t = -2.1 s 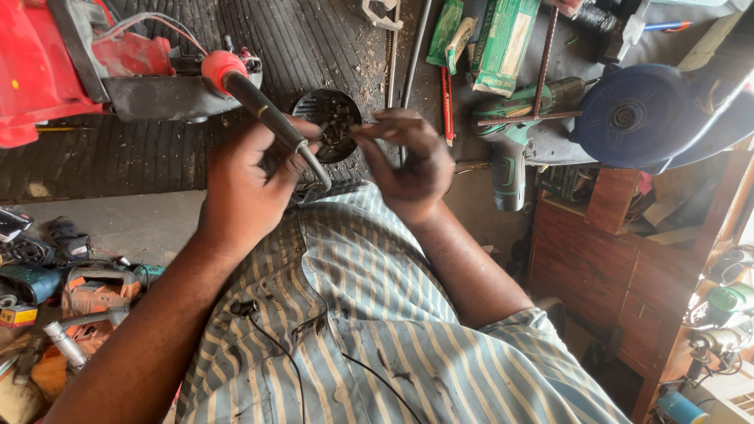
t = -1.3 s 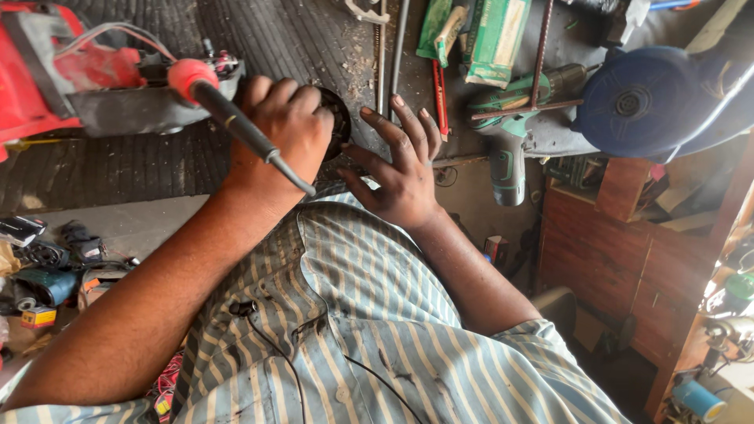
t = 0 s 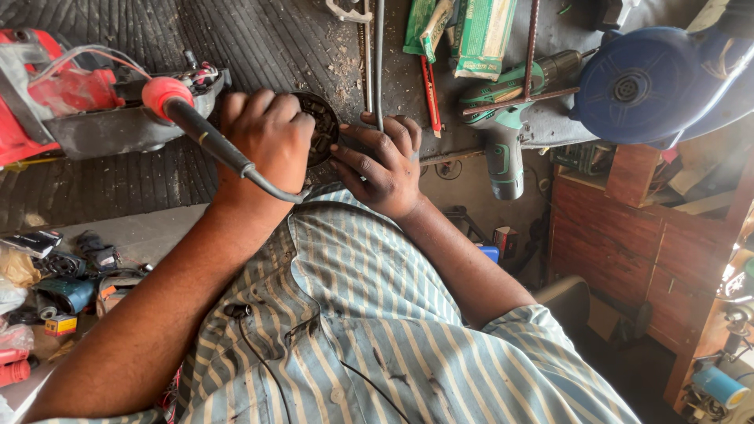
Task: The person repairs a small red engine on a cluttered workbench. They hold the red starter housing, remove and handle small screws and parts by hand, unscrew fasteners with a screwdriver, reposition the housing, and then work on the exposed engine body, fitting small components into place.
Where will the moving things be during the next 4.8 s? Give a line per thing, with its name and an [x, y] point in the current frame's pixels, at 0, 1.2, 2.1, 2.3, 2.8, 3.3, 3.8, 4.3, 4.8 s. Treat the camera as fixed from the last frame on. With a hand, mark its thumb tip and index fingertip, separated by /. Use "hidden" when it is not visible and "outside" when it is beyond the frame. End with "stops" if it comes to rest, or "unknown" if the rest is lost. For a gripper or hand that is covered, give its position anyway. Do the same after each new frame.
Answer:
red power tool with green-wrapped barrel: [24, 100] [24, 100] [45, 59] [49, 53] [46, 58] [43, 64] [48, 62] [31, 74] [5, 80]
small metal screw: hidden [120, 196] outside outside outside outside outside outside hidden
left hand: [302, 130]/[304, 132] [120, 209]/[113, 197] outside outside outside outside outside outside outside
right hand: [334, 161]/[337, 149] [304, 118]/[298, 117] outside outside outside outside outside outside outside

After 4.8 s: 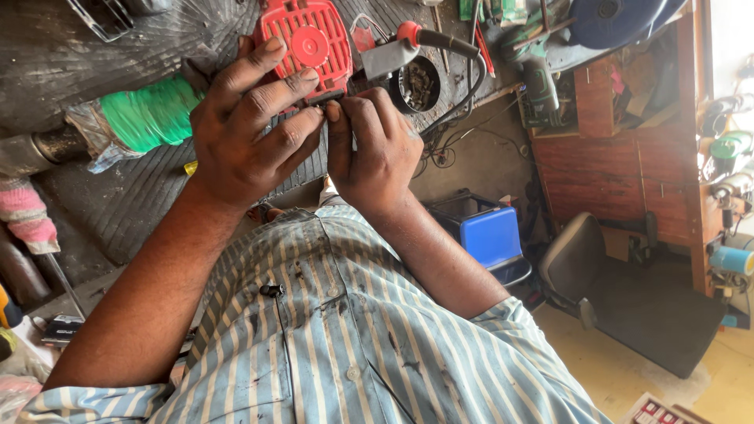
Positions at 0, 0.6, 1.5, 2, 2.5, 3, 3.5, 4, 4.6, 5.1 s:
red power tool with green-wrapped barrel: [297, 54] [296, 50] [279, 54] [281, 41] [282, 27] [290, 83] [290, 83] [290, 83] [290, 83] [296, 86]
long screwdriver with pink handle: [47, 251] [47, 251] [47, 251] [47, 251] [47, 251] [47, 251] [46, 292] [440, 239] [398, 221] [388, 239]
left hand: [338, 101]/[329, 98] [327, 106]/[318, 108] [354, 104]/[319, 105] [345, 81]/[310, 93] [336, 85]/[331, 79] [112, 283]/[47, 278] [163, 286]/[157, 272] [339, 180]/[335, 148] [352, 168]/[365, 158] [352, 166]/[366, 158]
right hand: [334, 104]/[341, 109] [341, 101]/[323, 129] [548, 56]/[559, 46] [500, 77]/[512, 64] [433, 118]/[440, 113] [331, 171]/[333, 180] [333, 191]/[305, 171] [461, 270]/[433, 253] [417, 268]/[444, 241] [400, 286]/[424, 277]

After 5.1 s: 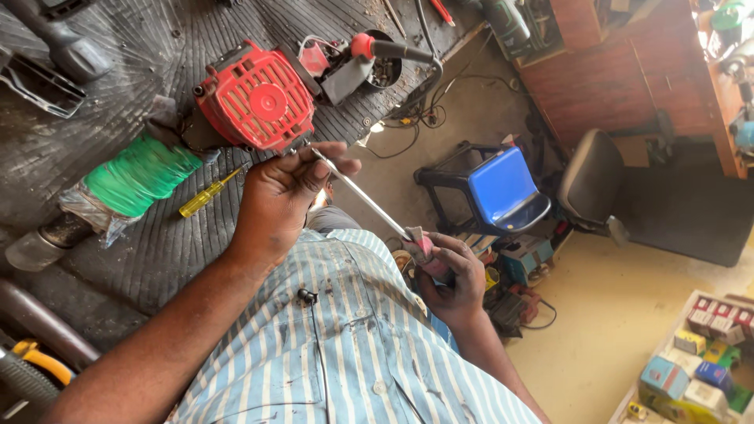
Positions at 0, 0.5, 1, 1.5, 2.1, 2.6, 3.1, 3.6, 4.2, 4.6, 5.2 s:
red power tool with green-wrapped barrel: [250, 104] [243, 90] [229, 69] [209, 50] [247, 65] [240, 71] [241, 65] [244, 62] [253, 70] [235, 60] [230, 64]
small metal screw: [307, 144] [307, 144] [281, 107] [266, 83] [294, 107] [288, 110] [286, 105] [286, 102] [289, 108] [263, 87] [261, 85]
long screwdriver with pink handle: [391, 223] [381, 218] [377, 210] [369, 195] [385, 214] [376, 215] [385, 213] [389, 209] [397, 210] [372, 213] [378, 224]
left hand: [330, 165]/[342, 152] [321, 153]/[336, 135] [306, 127]/[322, 103] [255, 126]/[123, 3] [307, 114]/[203, 14] [308, 112]/[201, 6] [304, 108]/[203, 5] [302, 112]/[207, 8] [316, 112]/[214, 16] [296, 113]/[177, 13] [290, 121]/[162, 25]
right hand: [418, 263]/[438, 249] [410, 262]/[425, 251] [401, 261]/[424, 239] [390, 265]/[417, 227] [409, 261]/[411, 238] [408, 268]/[401, 244] [421, 261]/[407, 242] [416, 258]/[421, 236] [418, 252]/[441, 232] [417, 288]/[389, 259] [415, 297]/[411, 261]

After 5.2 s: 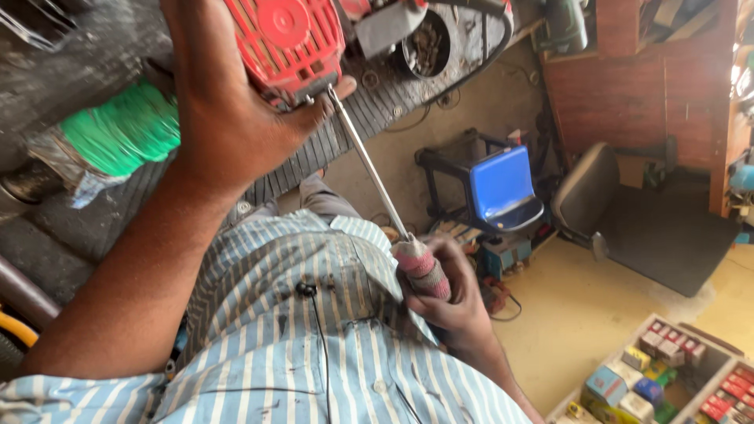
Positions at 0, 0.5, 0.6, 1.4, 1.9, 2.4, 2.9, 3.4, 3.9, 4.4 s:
red power tool with green-wrapped barrel: [280, 35] [272, 38] [276, 42] [286, 38] outside outside outside outside outside outside
long screwdriver with pink handle: [396, 221] [387, 222] [393, 226] [400, 215] [382, 174] [329, 161] [346, 163] [361, 157] [374, 160] [370, 163]
left hand: [326, 102]/outside [320, 107]/outside [320, 111]/outside [354, 88]/outside [337, 45]/outside [294, 46]/outside [284, 39]/outside [332, 57]/outside [345, 52]/outside [340, 20]/outside
right hand: [419, 298]/[418, 259] [421, 285]/[407, 265] [417, 281]/[420, 257] [410, 260]/[433, 241] [401, 235]/[407, 214] [351, 212]/[370, 190] [376, 217]/[374, 193] [380, 218]/[402, 184] [391, 219]/[411, 188] [386, 216]/[406, 183]

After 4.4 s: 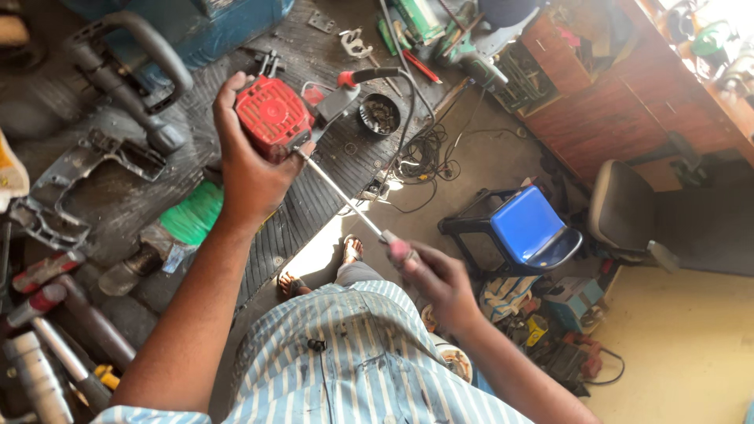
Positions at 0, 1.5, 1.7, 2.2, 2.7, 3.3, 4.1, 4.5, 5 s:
red power tool with green-wrapped barrel: [271, 115] [288, 131] [290, 133] [287, 132] [290, 136] [288, 143] stops
long screwdriver with pink handle: [373, 227] [391, 241] [395, 243] [388, 241] [387, 249] [387, 250] [394, 249] [395, 249] [391, 258]
left hand: [321, 137]/[239, 64] [331, 155]/[256, 91] [332, 156]/[258, 94] [331, 155]/[256, 94] [332, 158]/[259, 100] [329, 166]/[262, 111] [331, 169]/[260, 112] stops
right hand: [400, 267]/[406, 234] [433, 266]/[427, 252] [419, 295]/[433, 264] [413, 296]/[432, 260] [419, 303]/[413, 269] [415, 306]/[424, 271] [423, 295]/[440, 272] [423, 297]/[439, 268] [420, 304]/[424, 279]

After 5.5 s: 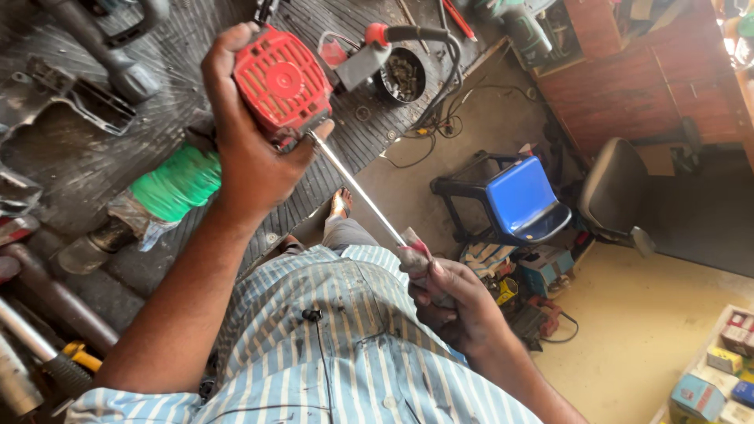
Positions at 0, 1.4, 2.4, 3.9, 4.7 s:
red power tool with green-wrapped barrel: [279, 85] [284, 127] [284, 127] [284, 127] [300, 161]
small yellow screwdriver: hidden [204, 225] [322, 149] [179, 216] [216, 219]
right hand: [437, 264]/[406, 266] [443, 107]/[411, 134] [355, 163]/[342, 135] [413, 25]/[417, 43] [403, 146]/[390, 150]

